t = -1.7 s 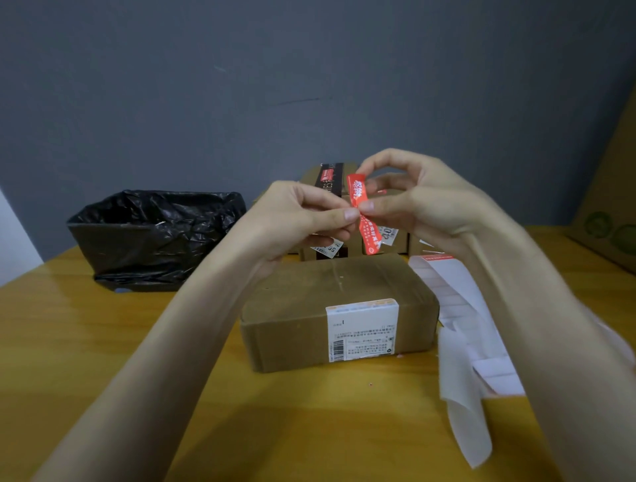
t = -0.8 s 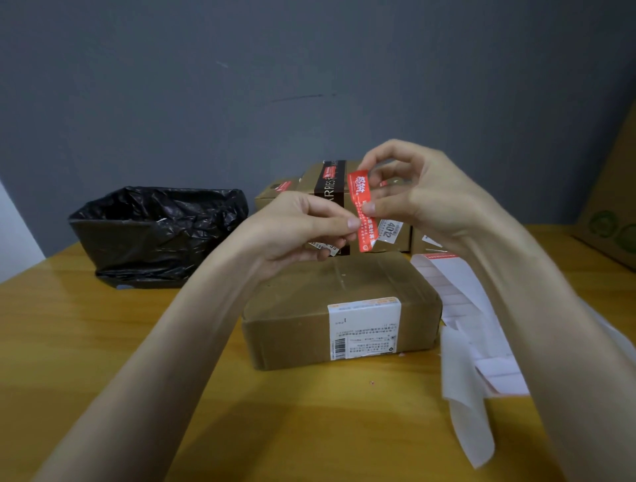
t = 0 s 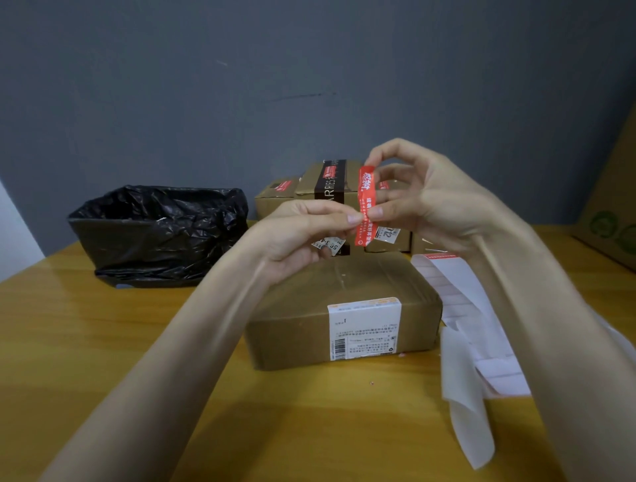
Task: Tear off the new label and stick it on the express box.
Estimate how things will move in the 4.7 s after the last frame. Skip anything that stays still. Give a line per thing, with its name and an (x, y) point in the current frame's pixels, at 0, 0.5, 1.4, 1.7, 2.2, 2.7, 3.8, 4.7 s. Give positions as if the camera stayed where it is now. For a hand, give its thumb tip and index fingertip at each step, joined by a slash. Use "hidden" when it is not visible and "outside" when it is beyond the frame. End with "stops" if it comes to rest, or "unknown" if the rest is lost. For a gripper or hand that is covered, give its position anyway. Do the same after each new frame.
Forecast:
red sticker label: (367, 206) (371, 201) (329, 189) (295, 194) (217, 172) (154, 156) (168, 186) (157, 216)
left hand: (364, 224)/(366, 224) (350, 200)/(361, 211) (309, 193)/(322, 185) (284, 188)/(290, 180) (227, 171)/(233, 177) (173, 160)/(166, 157) (178, 191)/(175, 191) (148, 210)/(166, 226)
right hand: (365, 221)/(366, 175) (371, 219)/(372, 174) (346, 216)/(352, 197) (313, 223)/(316, 218) (238, 186)/(225, 184) (202, 181)/(184, 130) (180, 191)/(182, 188) (164, 213)/(185, 210)

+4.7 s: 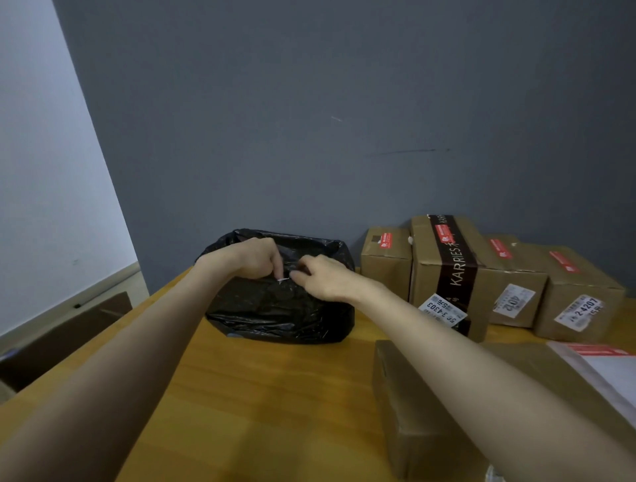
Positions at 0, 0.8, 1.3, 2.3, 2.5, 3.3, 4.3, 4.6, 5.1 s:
red sticker label: (599, 350) (599, 350) (599, 350) (599, 350) (599, 350) (599, 350) (599, 350) (611, 357) (625, 364)
white label backing strip: (612, 378) (612, 378) (612, 378) (612, 378) (612, 378) (612, 378) outside outside outside
left hand: (267, 265)/(283, 283) (265, 261)/(283, 264) (285, 279)/(284, 282) (272, 272)/(283, 267) (259, 254)/(271, 258) (540, 306)/(566, 319) (622, 388)/(626, 365) (625, 398)/(628, 378) (618, 388)/(630, 367)
right hand: (285, 272)/(296, 264) (284, 288)/(283, 278) (308, 267)/(309, 260) (359, 261)/(345, 240) (423, 259)/(405, 242) outside outside outside/(634, 366) outside/(635, 364)

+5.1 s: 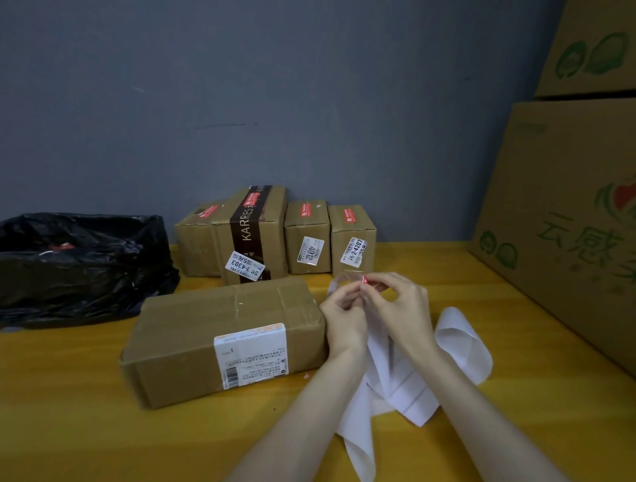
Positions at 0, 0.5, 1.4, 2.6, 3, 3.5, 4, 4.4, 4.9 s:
red sticker label: (365, 281) (366, 284) (460, 250) (248, 239) (240, 252) (258, 235) (262, 253) (255, 233) (235, 245)
white label backing strip: (388, 370) (385, 371) (390, 366) (358, 378) stops
left hand: (358, 299)/(364, 282) (357, 301)/(359, 284) (353, 311)/(365, 296) (210, 249)/(196, 230) (200, 256)/(177, 226) (250, 227)/(248, 222) (261, 231)/(248, 236) (239, 198)/(232, 202) (192, 253)/(192, 246)
right hand: (363, 284)/(360, 278) (366, 288)/(363, 283) (474, 256)/(470, 251) (262, 231)/(266, 217) (247, 239)/(256, 225) (253, 231)/(251, 211) (276, 231)/(269, 224) (252, 220)/(240, 241) (252, 248)/(257, 232)

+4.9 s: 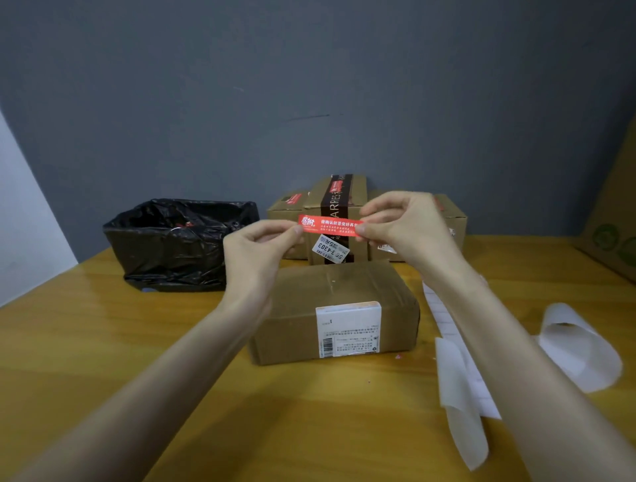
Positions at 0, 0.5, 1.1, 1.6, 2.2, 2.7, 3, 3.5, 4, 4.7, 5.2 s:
red sticker label: (331, 226) (319, 236) (325, 254) (328, 279) (327, 284) (327, 285) (325, 283) (323, 284) (322, 284) (338, 304) (425, 212)
flat cardboard express box: (333, 311) (333, 311) (333, 311) (333, 311) (333, 311) (333, 311) (333, 311) (333, 311) (325, 310) (337, 278) (423, 222)
left hand: (300, 229)/(302, 222) (296, 235)/(276, 213) (306, 243)/(303, 249) (306, 270)/(303, 279) (304, 273)/(299, 283) (305, 279)/(289, 280) (300, 270)/(326, 268) (267, 274)/(298, 285) (272, 340)/(289, 262) (269, 241)/(281, 254) (334, 198)/(330, 206)
right hand: (353, 226)/(358, 212) (343, 232)/(345, 236) (344, 247)/(349, 245) (343, 265)/(359, 244) (343, 271)/(357, 247) (344, 275)/(360, 252) (330, 270)/(358, 251) (347, 278)/(365, 261) (375, 333)/(357, 254) (389, 274)/(382, 226) (505, 196)/(482, 217)

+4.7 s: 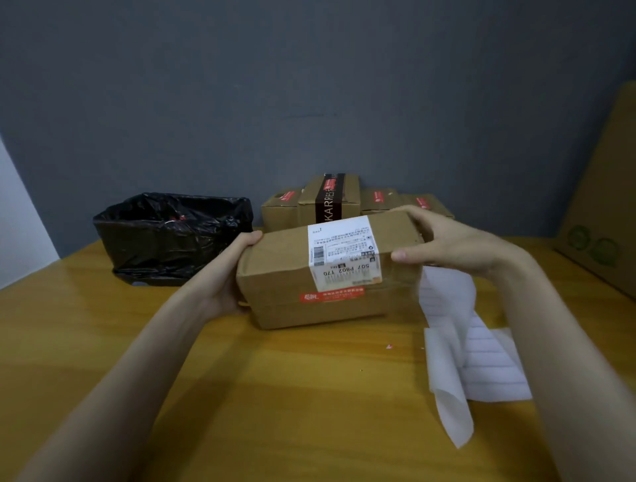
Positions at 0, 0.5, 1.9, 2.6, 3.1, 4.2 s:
red sticker label: (333, 295) (417, 209) (494, 217) (479, 217) (476, 220) (488, 219)
flat cardboard express box: (333, 270) (415, 218) (499, 238) (486, 235) (483, 238) (499, 238)
white label backing strip: (465, 346) (465, 346) (465, 346) (465, 346) (465, 346) (453, 311)
left hand: (266, 234)/(276, 248) (331, 192)/(325, 202) (469, 254)/(458, 230) (468, 275)/(478, 246) (450, 237)/(455, 220) (447, 302)/(430, 288)
right hand: (384, 265)/(376, 221) (491, 195)/(469, 214) (534, 231)/(534, 238) (482, 256)/(497, 245) (484, 259)/(513, 233) (461, 309)/(454, 287)

